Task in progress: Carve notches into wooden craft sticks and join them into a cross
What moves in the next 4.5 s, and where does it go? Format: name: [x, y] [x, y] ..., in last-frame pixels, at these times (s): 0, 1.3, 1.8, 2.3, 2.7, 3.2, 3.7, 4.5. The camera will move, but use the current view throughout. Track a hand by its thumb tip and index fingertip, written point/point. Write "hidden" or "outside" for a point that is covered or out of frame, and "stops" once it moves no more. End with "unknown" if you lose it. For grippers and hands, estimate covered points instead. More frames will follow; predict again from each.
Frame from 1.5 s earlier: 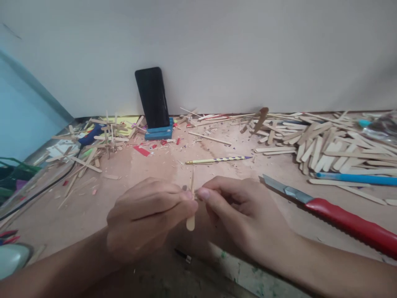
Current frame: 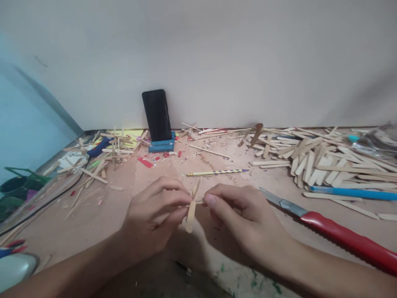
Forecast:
wooden craft stick cross: [193, 203] [187, 185] [187, 185] [193, 194] [192, 201] [194, 214] [193, 220] [196, 226]
left hand: [184, 206]/[194, 202] [181, 187]/[183, 187] [182, 187]/[188, 186] [185, 191]/[190, 190] [190, 194]/[188, 196] [192, 204]/[187, 211] [189, 208]/[187, 213] [195, 217]/[191, 218]

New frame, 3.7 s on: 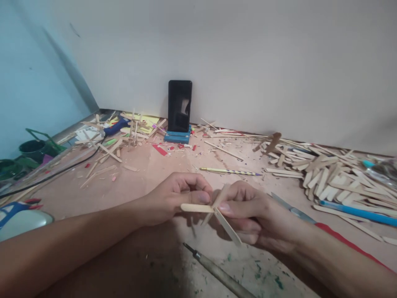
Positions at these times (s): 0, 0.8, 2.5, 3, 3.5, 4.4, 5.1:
wooden craft stick cross: [215, 209] [218, 216] [209, 185] [209, 183] [212, 182] [205, 200] [212, 187]
left hand: [216, 198]/[206, 203] [220, 207]/[211, 208] unknown
right hand: [219, 207]/[234, 227] [222, 211]/[223, 226] [220, 182]/[221, 201] [220, 182]/[222, 198] [224, 181]/[223, 198] [214, 198]/[214, 218] [223, 188]/[225, 214]

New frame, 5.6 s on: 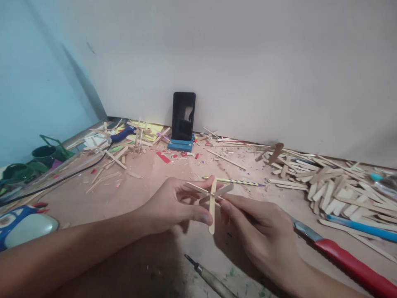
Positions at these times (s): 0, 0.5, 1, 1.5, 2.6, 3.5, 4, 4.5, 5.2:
wooden craft stick cross: [213, 196] [213, 196] [211, 192] [206, 194] [210, 194] [210, 189] [207, 187] [211, 181] [205, 189]
left hand: [220, 224]/[220, 186] [219, 222]/[221, 184] [218, 221]/[219, 179] [218, 212]/[215, 192] [213, 204]/[211, 188] [211, 191]/[206, 178] [201, 176]/[200, 181] [201, 176]/[201, 175] [194, 174]/[195, 174]
right hand: [223, 202]/[221, 225] [222, 201]/[223, 225] [218, 203]/[210, 214] [217, 206]/[199, 203] [215, 199]/[210, 215] [219, 195]/[214, 201] [219, 192]/[220, 188] [222, 183]/[222, 179] [216, 187]/[217, 180]

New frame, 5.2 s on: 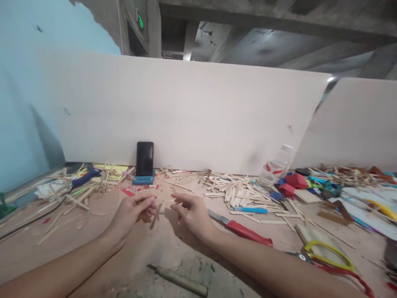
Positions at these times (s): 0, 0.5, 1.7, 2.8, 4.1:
wooden craft stick cross: [163, 207] [164, 201] [162, 202] [163, 198] [166, 226]

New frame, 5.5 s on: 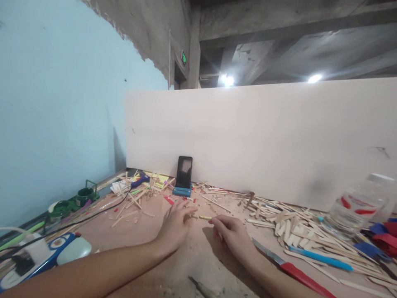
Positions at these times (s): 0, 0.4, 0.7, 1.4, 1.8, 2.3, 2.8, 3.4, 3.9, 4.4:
wooden craft stick cross: hidden [195, 218] [180, 191] [159, 194] [147, 196] stops
left hand: [196, 215]/[195, 208] [204, 220]/[202, 216] [187, 202]/[190, 198] [205, 227]/[204, 234] [205, 229]/[204, 237] [205, 231]/[204, 238] [206, 232]/[205, 238] [207, 234]/[206, 239] [209, 234]/[208, 240] [208, 233]/[208, 236]
right hand: [207, 220]/[208, 222] [213, 215]/[213, 217] [218, 211]/[218, 213] [217, 219]/[218, 214] [293, 240]/[287, 230] [299, 230]/[295, 222] [302, 226]/[299, 218] [290, 242]/[285, 233] [293, 220]/[291, 212] [303, 246]/[282, 232]

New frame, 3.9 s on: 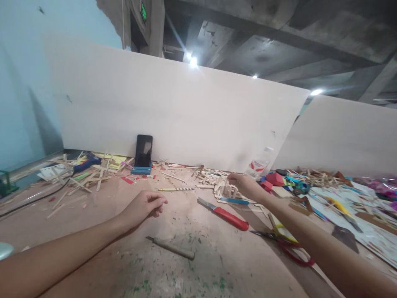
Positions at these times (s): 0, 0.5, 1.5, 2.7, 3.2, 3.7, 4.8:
left hand: [167, 199]/[166, 204] [166, 199]/[166, 201] [166, 198]/[165, 202] [168, 198]/[168, 201] [168, 198]/[168, 200] [168, 198]/[166, 201] [161, 194]/[157, 193]
right hand: [226, 178]/[226, 174] [225, 189]/[216, 184] [215, 190]/[215, 186] [202, 178]/[201, 173] [206, 225]/[205, 210] [205, 227]/[217, 234] [180, 196]/[180, 189]

